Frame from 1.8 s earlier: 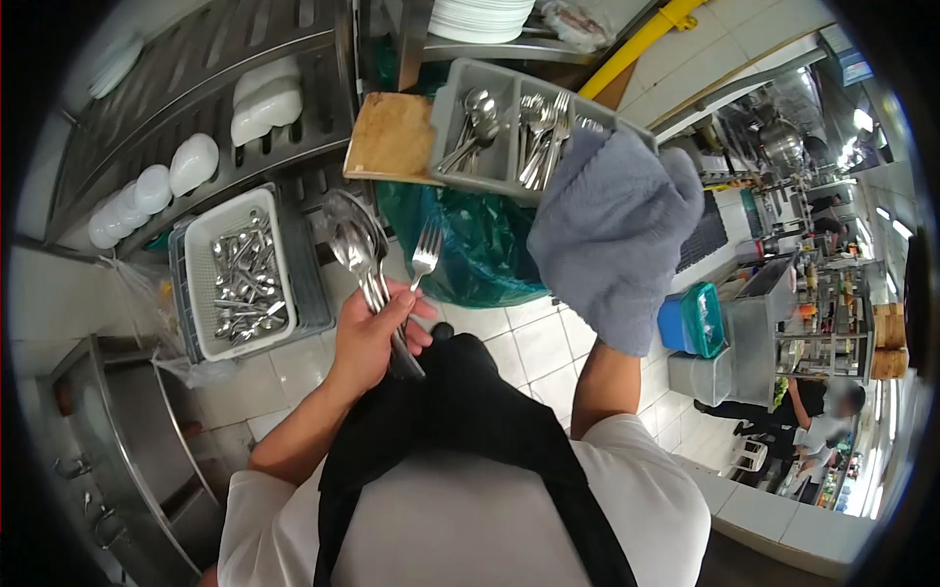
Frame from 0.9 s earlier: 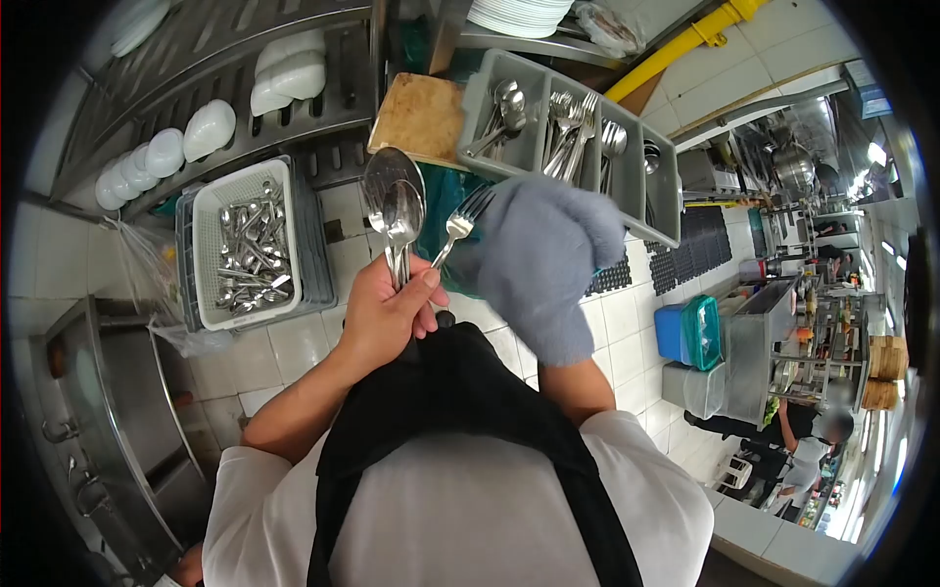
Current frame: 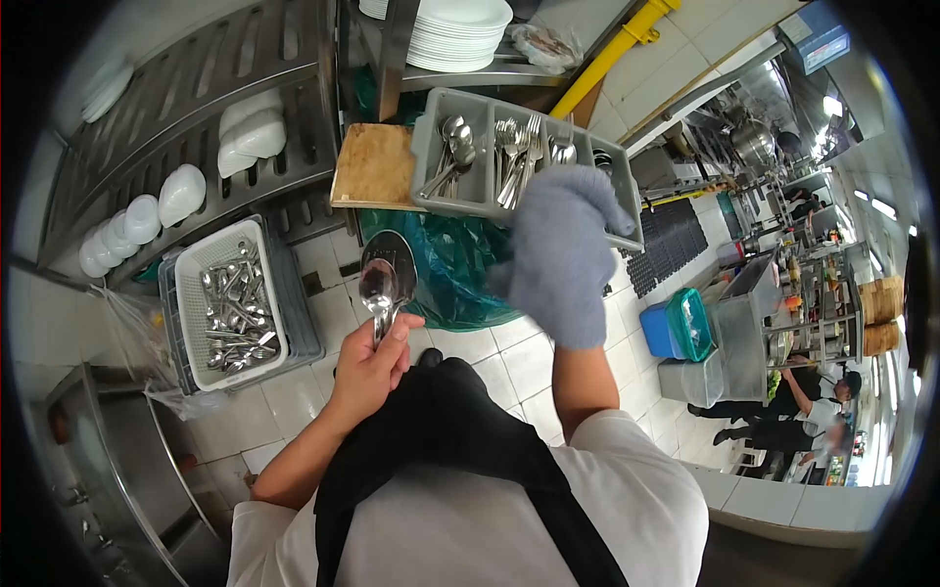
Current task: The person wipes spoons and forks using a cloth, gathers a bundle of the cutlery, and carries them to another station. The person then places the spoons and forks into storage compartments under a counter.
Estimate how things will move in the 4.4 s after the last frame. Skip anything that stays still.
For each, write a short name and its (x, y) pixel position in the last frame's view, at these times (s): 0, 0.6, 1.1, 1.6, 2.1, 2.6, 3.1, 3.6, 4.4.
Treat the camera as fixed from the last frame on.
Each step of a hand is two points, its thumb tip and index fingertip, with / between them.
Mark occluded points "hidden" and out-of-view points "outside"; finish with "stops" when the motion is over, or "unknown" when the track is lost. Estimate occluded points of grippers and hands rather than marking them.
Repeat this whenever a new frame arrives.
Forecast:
gray-blue cloth: (566, 252) (562, 209) (505, 296) (497, 276) (440, 315) (444, 307) (459, 265) (442, 318) (443, 313)
handful of spoons and forks: (385, 286) (363, 299) (355, 257) (355, 259) (347, 256) (351, 254) (353, 285) (354, 269) (339, 279)
metal spoon: hidden (400, 305) (421, 256) (405, 282) (414, 227) (438, 181) (421, 177) hidden hidden
large serving spoon: (389, 267) (367, 279) (360, 235) (371, 236) (350, 228) (356, 232) (378, 262) (379, 251) (356, 263)
metal fork: hidden hidden hidden hidden hidden hidden (345, 282) (346, 260) (324, 273)
small metal spoon: hidden hidden hidden hidden hidden hidden (320, 294) (326, 270) hidden
left hand: (401, 323)/(417, 325) (384, 348)/(396, 347) (407, 307)/(407, 308) (370, 323)/(364, 323) (383, 305)/(382, 311) (388, 304)/(391, 316) (369, 323)/(384, 323) (387, 314)/(383, 321) (369, 327)/(364, 329)
right hand: (523, 234)/(534, 220) (558, 172)/(563, 168) (479, 281)/(489, 259) (441, 283)/(443, 269) (390, 325)/(389, 305) (402, 303)/(397, 291) (427, 251)/(428, 241) (394, 320)/(399, 306) (411, 290)/(422, 278)

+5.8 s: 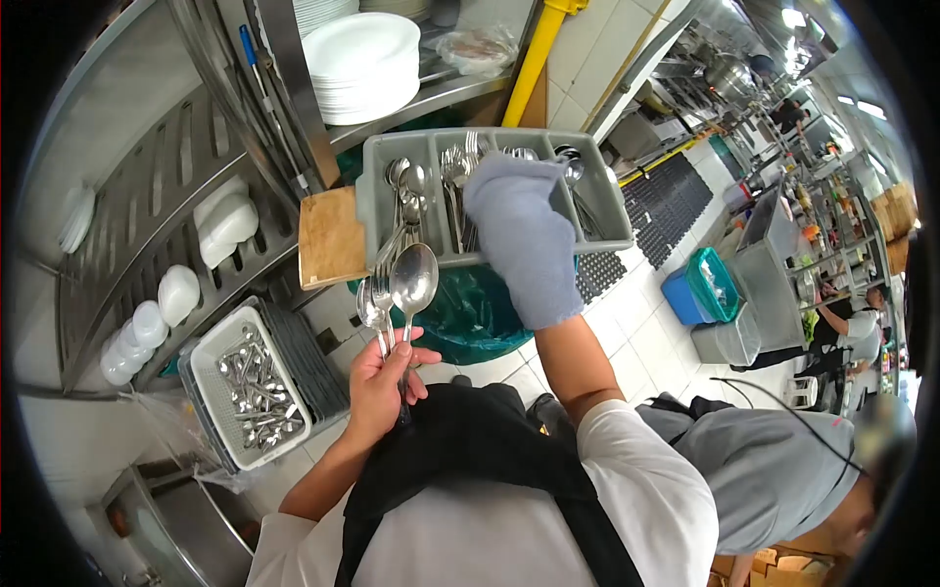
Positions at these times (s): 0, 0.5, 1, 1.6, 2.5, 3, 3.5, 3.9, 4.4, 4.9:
gray-blue cloth: (524, 232) (527, 253) (500, 227) (503, 232) (559, 332) (567, 311) (570, 321) (526, 339) (570, 303) (530, 324)
handful of spoons and forks: (394, 296) (363, 271) (340, 278) (337, 265) (458, 274) (464, 269) (484, 292) (458, 267) (449, 285) (470, 278)
large serving spoon: (413, 283) (417, 268) (404, 282) (396, 264) (471, 317) (486, 302) (577, 245) (581, 220) (524, 170) (524, 170)
metal fork: (382, 293) (355, 267) (334, 274) (330, 263) (464, 273) (471, 267) (487, 289) (462, 265) (470, 280) (477, 278)
small metal spoon: (369, 305) (342, 273) (322, 278) (318, 271) (449, 267) (454, 263) (450, 264) (447, 265) (434, 276) (471, 267)
left hand: (403, 343)/(416, 333) (358, 311)/(378, 306) (330, 315)/(352, 313) (335, 304)/(355, 302) (453, 325)/(452, 334) (466, 321)/(464, 328) (484, 322)/(489, 335) (474, 313)/(472, 331) (439, 310)/(458, 314) (476, 318)/(474, 328)
right hand: (500, 194)/(503, 187) (503, 225)/(506, 214) (480, 172)/(492, 173) (465, 168)/(475, 163) (530, 317)/(537, 281) (531, 298)/(540, 278) (534, 305)/(544, 279) (480, 333)/(481, 315) (539, 278)/(562, 253) (488, 315)/(499, 284)

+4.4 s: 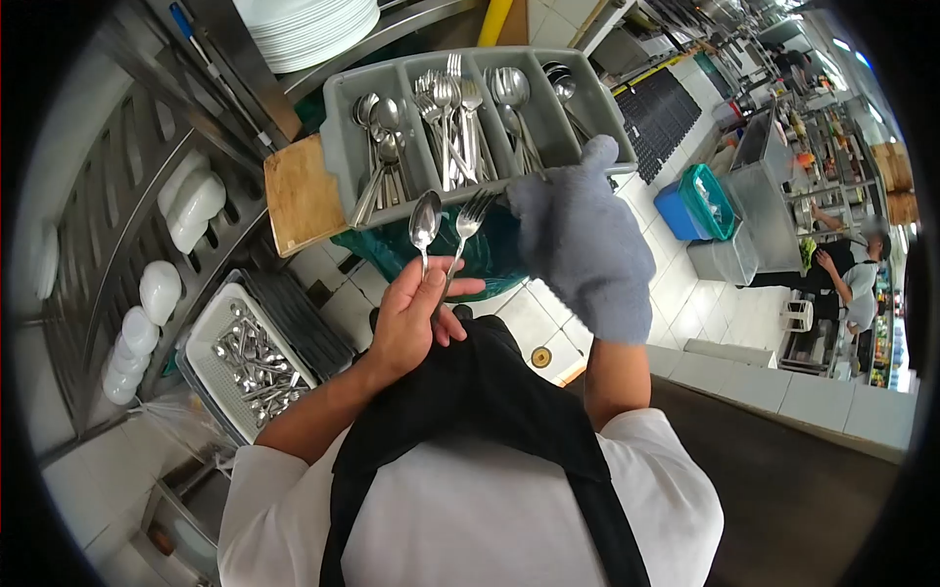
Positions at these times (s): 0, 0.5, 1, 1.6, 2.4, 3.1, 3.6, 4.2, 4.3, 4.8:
gray-blue cloth: (587, 247) (542, 273) (550, 284) (508, 296) (506, 186) (484, 274) (538, 260) (488, 292) (488, 277) (474, 292)
handful of spoons and forks: (444, 235) (468, 225) (440, 235) hidden hidden hidden hidden hidden hidden hidden
metal fork: (467, 226) (476, 224) (485, 222) (506, 148) hidden hidden hidden hidden hidden hidden
small metal spoon: (425, 226) (467, 212) (426, 224) (422, 242) (384, 258) (441, 202) (432, 222) (441, 211) (457, 190) (394, 166)
left hand: (435, 266)/(457, 265) (481, 273)/(479, 283) (445, 283)/(451, 290) (439, 301)/(443, 315) (385, 310)/(399, 280) (434, 274)/(450, 296) (421, 291)/(432, 310) (431, 289)/(442, 304) (439, 297)/(449, 312) (416, 302)/(414, 314)
right hand: (550, 219)/(574, 189) (493, 267)/(503, 230) (527, 264)/(532, 228) (455, 291)/(461, 256) (480, 158)/(481, 140) (460, 262)/(458, 253) (499, 243)/(499, 230) (441, 269)/(450, 242) (434, 263)/(450, 234) (416, 275)/(416, 242)

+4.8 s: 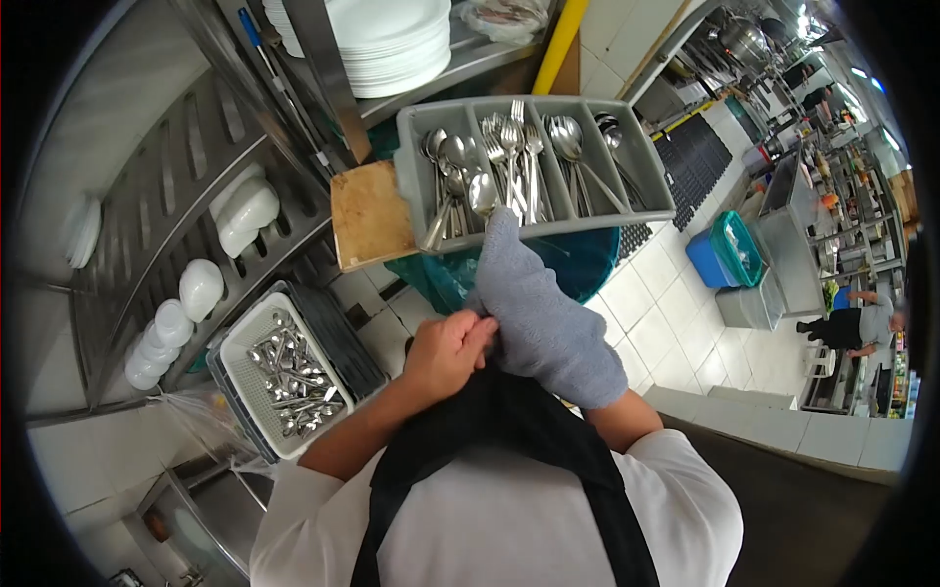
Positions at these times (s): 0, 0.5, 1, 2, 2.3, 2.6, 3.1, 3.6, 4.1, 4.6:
gray-blue cloth: (540, 316) (610, 227) (289, 249) outside stops
bundle of forks: (513, 161) (513, 161) (513, 161) (513, 161) (513, 161) (521, 158) (509, 161) (518, 159) (526, 151) (540, 132)
left hand: (484, 322)/(479, 334) (452, 325)/(463, 324) (317, 203)/(357, 186) (525, 70)/(514, 48) (543, 185)/(520, 178) (554, 170)/(531, 177) (545, 151)/(534, 166) (533, 144)/(542, 151) (521, 134)/(542, 134) (545, 143)/(560, 139)
right hand: (494, 296)/(497, 266) (548, 226)/(569, 130) (553, 275)/(566, 226) (618, 286)/(624, 267) (620, 248)/(624, 232) (622, 194)/(622, 184) (612, 176)/(609, 169) (555, 123)/(555, 125) (519, 115)/(541, 134) (532, 123)/(576, 126)

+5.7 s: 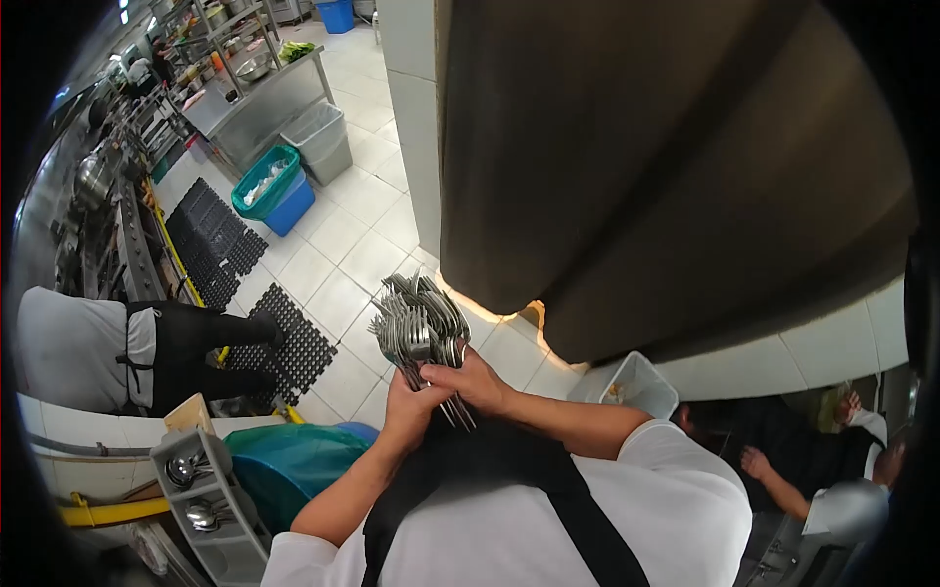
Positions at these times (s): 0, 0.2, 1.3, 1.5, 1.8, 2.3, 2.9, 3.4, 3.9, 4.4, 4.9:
bundle of forks: (423, 333) (416, 257) (633, 112) (668, 115) (709, 128) (699, 134) (723, 139) (764, 163) (766, 149) (752, 120) (728, 93)
left hand: (450, 380)/(446, 363) (443, 307)/(441, 293) (625, 129)/(622, 127) (652, 127)/(651, 127) (685, 132)/(689, 128) (683, 135)/(701, 146) (715, 145)/(725, 155) (751, 161)/(761, 171) (753, 148)/(765, 156) (741, 122)/(745, 124) (726, 101)/(721, 99)
right hand: (427, 365)/(420, 341) (420, 289)/(414, 276) (642, 135)/(639, 135) (671, 144)/(667, 144) (705, 156)/(708, 160) (693, 152)/(711, 163) (722, 165)/(735, 175) (753, 180)/(762, 187) (755, 163)/(762, 167) (745, 131)/(746, 130) (727, 106)/(722, 102)

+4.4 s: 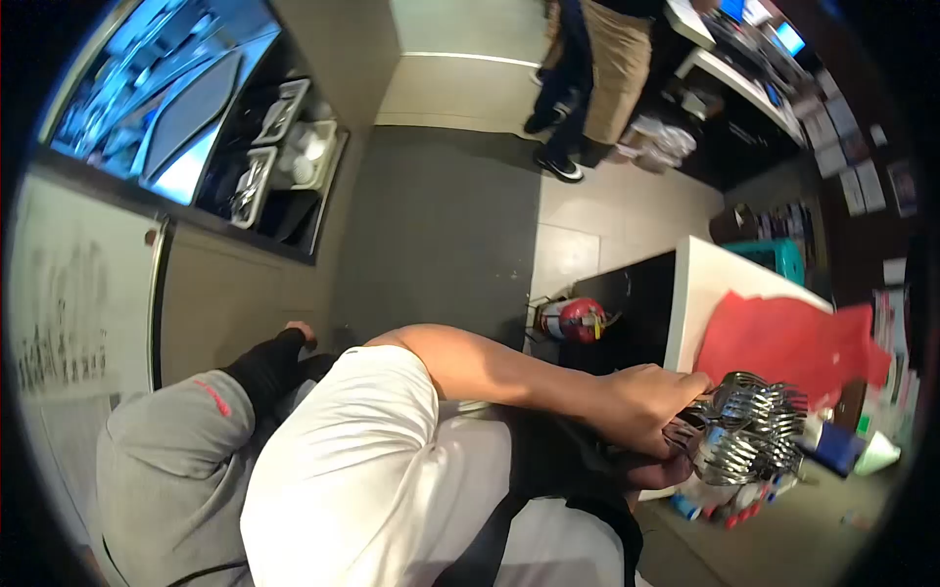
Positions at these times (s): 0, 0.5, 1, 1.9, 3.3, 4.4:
bundle of forks: (736, 430) (641, 168) (450, 70) (269, 122) (305, 144) (255, 157)
left hand: (668, 452)/(702, 386) (616, 226)/(589, 178) (467, 98)/(451, 93) (286, 108)/(283, 116) (332, 144)/(332, 159) (268, 150)/(269, 163)
right hand: (682, 447)/(701, 400) (627, 225)/(601, 194) (466, 89)/(455, 94) (284, 117)/(285, 125) (322, 140)/(320, 150) (263, 143)/(267, 151)

